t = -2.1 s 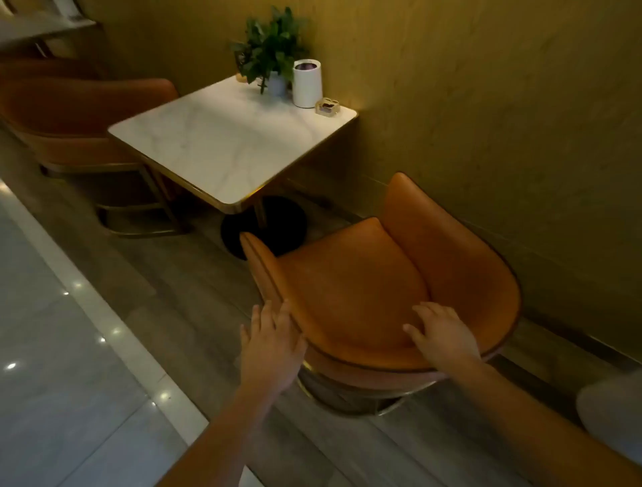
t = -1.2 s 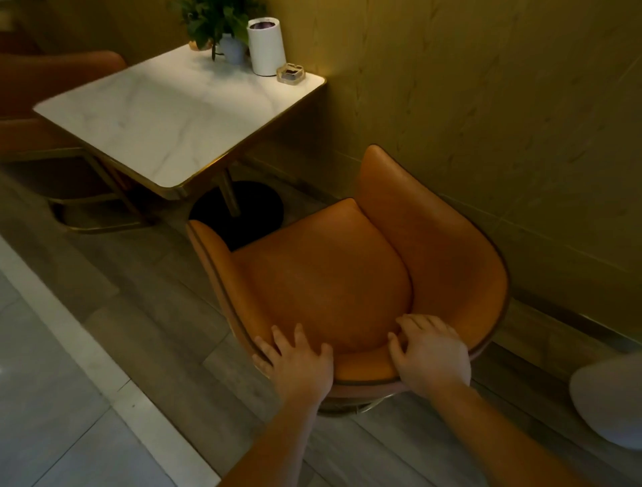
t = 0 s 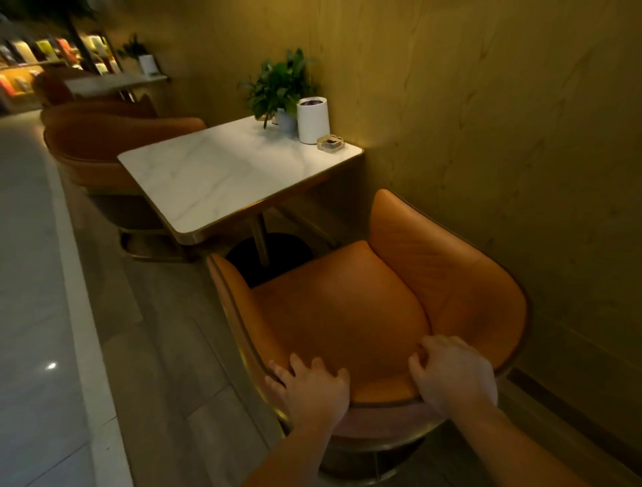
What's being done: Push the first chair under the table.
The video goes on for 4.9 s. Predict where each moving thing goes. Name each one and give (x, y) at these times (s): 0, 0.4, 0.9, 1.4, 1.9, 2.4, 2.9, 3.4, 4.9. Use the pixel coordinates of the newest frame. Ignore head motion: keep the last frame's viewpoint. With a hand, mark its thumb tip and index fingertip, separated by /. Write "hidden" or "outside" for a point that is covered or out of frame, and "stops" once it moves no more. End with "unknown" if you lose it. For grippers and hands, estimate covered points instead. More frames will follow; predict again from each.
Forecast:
orange leather armchair: (366, 326) (372, 307) (374, 271) (382, 266) (410, 275) (406, 263) (402, 266) (35, 107) (35, 107)
left hand: (339, 362)/(320, 359) (356, 337)/(334, 336) (371, 305)/(348, 310) (371, 307)/(347, 311) (368, 308)/(343, 307) (362, 295)/(337, 297) (361, 288)/(338, 289) (326, 268)/(299, 253) (41, 162)/(25, 147)
right hand: (411, 345)/(415, 349) (418, 317)/(421, 322) (425, 276)/(427, 275) (429, 274)/(432, 281) (431, 287)/(441, 299) (421, 269)/(424, 275) (413, 267)/(417, 269) (383, 258)/(383, 249) (77, 137)/(95, 133)

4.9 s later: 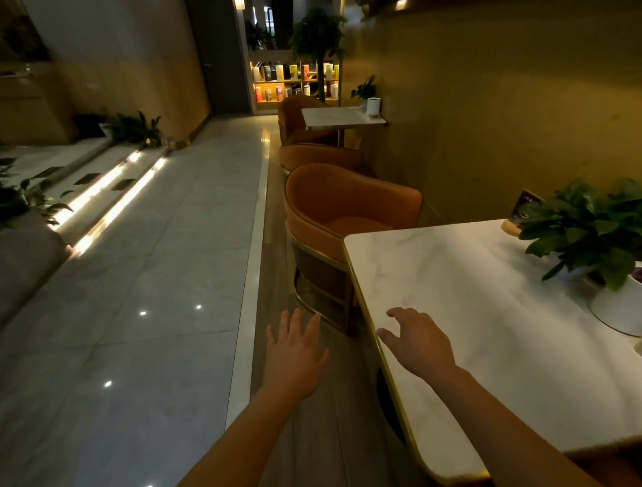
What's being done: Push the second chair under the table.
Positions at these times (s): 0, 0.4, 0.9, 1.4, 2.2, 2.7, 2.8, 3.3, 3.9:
orange leather armchair: (341, 221) (341, 221) (341, 221) (341, 221) (337, 208) (334, 205) (333, 203) (335, 199) (348, 193)
left hand: (328, 344)/(315, 309) (263, 262)/(259, 242) (257, 213)/(254, 201) (277, 180)/(280, 173) (299, 179)/(306, 175) (295, 182)/(298, 184) (295, 182)/(297, 183) (307, 177)/(310, 180) (325, 169)/(330, 174)
right hand: (377, 325)/(388, 308) (307, 257)/(319, 250) (286, 201)/(293, 201) (297, 182)/(306, 184) (299, 192)/(300, 200) (297, 187)/(293, 194) (297, 187)/(292, 193) (306, 184)/(301, 192) (322, 180)/(318, 184)

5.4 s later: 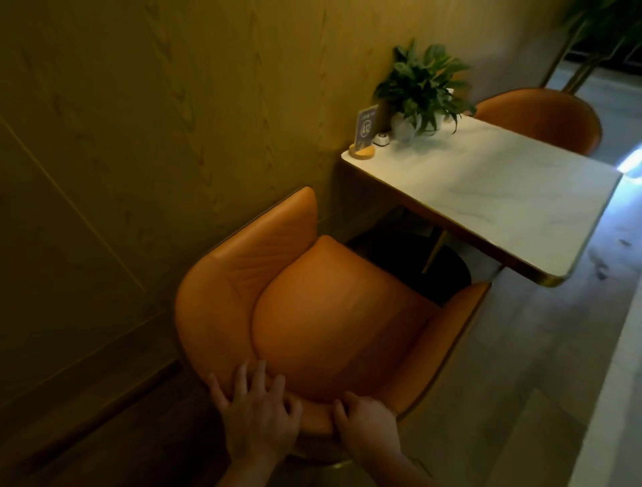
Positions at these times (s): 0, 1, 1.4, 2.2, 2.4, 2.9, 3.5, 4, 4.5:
orange leather armchair: (321, 321) (334, 302) (343, 305) (347, 324) (347, 324) (347, 324) (347, 324) hidden hidden
left hand: (291, 411)/(282, 404) (302, 346)/(289, 334) (302, 345)/(286, 322) outside/(79, 453) outside unknown
right hand: (333, 395)/(342, 411) (335, 357)/(342, 370) (334, 357)/(339, 370) (203, 449)/(199, 406) outside/(121, 483) outside outside outside outside

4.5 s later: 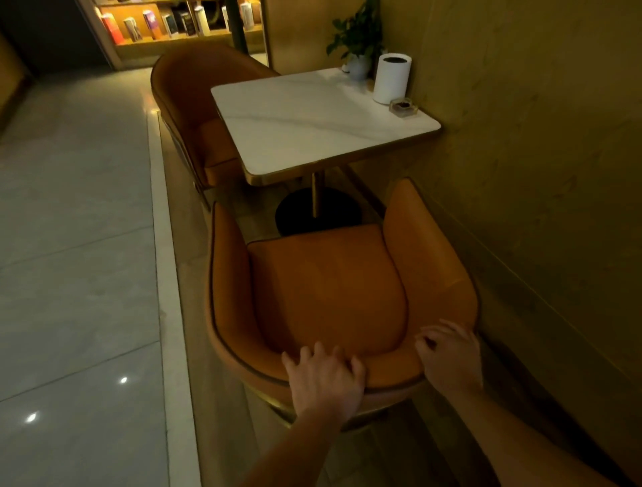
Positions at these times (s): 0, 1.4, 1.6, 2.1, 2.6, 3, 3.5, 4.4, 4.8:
orange leather armchair: (336, 301) (360, 264) (362, 260) (366, 251) (364, 252) (358, 252) (356, 253) (366, 246) (366, 246)
left hand: (356, 352)/(341, 362) (398, 288)/(380, 301) (406, 278)/(387, 291) (412, 255)/(393, 270) (411, 255)/(394, 266) (411, 255)/(394, 267) (409, 256)/(394, 269) (374, 284)/(352, 259) (277, 258)/(251, 237)
right hand: (420, 336)/(415, 340) (452, 265)/(449, 266) (454, 255)/(452, 257) (457, 238)/(453, 241) (458, 234)/(453, 241) (458, 234)/(453, 240) (458, 234)/(452, 241) (430, 232)/(424, 220) (334, 219)/(327, 203)

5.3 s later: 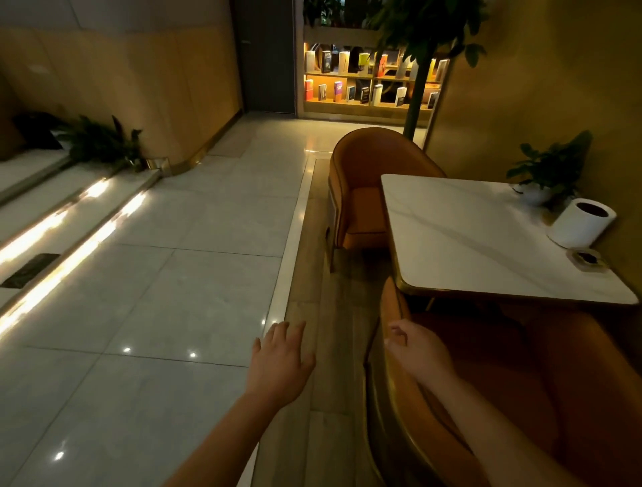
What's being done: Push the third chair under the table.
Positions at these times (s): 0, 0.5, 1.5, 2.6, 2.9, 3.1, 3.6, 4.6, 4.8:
orange leather armchair: (371, 191) (371, 191) (371, 191) (371, 191) (374, 176) (377, 181) (379, 186) (383, 187) (386, 187)
left hand: (313, 346)/(300, 315) (289, 247)/(281, 231) (270, 163)/(272, 155) (329, 129)/(337, 131) (343, 134)/(350, 136) (351, 137)/(355, 140) (352, 140)/(353, 143) (361, 140)/(365, 145) (365, 140)/(369, 145)
right hand: (386, 336)/(387, 320) (346, 244)/(349, 237) (303, 163)/(308, 164) (338, 139)/(344, 144) (344, 147)/(348, 153) (346, 153)/(348, 160) (344, 157)/(342, 165) (352, 158)/(350, 165) (356, 157)/(354, 165)

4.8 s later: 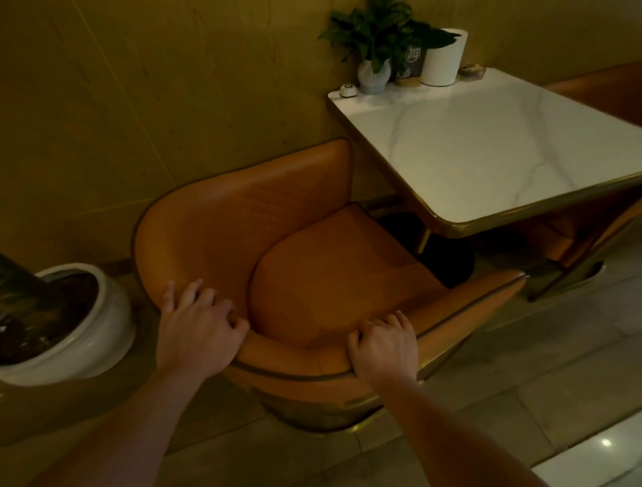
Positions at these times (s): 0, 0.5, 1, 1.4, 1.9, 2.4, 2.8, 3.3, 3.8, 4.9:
orange leather armchair: (311, 281) (296, 264) (284, 248) (282, 234) (277, 217) (269, 213) (258, 203) (248, 193) (248, 182) (272, 145)
left hand: (241, 310)/(232, 308) (216, 275)/(209, 272) (205, 238)/(201, 239) (199, 220)/(197, 226) (198, 204)/(197, 214) (203, 207)/(203, 213) (192, 176)/(205, 171) (192, 175)/(206, 168) (201, 169)/(215, 162) unknown
right hand: (356, 325)/(360, 340) (317, 291)/(323, 308) (293, 263)/(299, 280) (284, 248)/(290, 267) (283, 234)/(288, 248) (281, 235)/(290, 240) (223, 219)/(232, 230) (193, 196)/(201, 214) (204, 190)/(206, 206) unknown

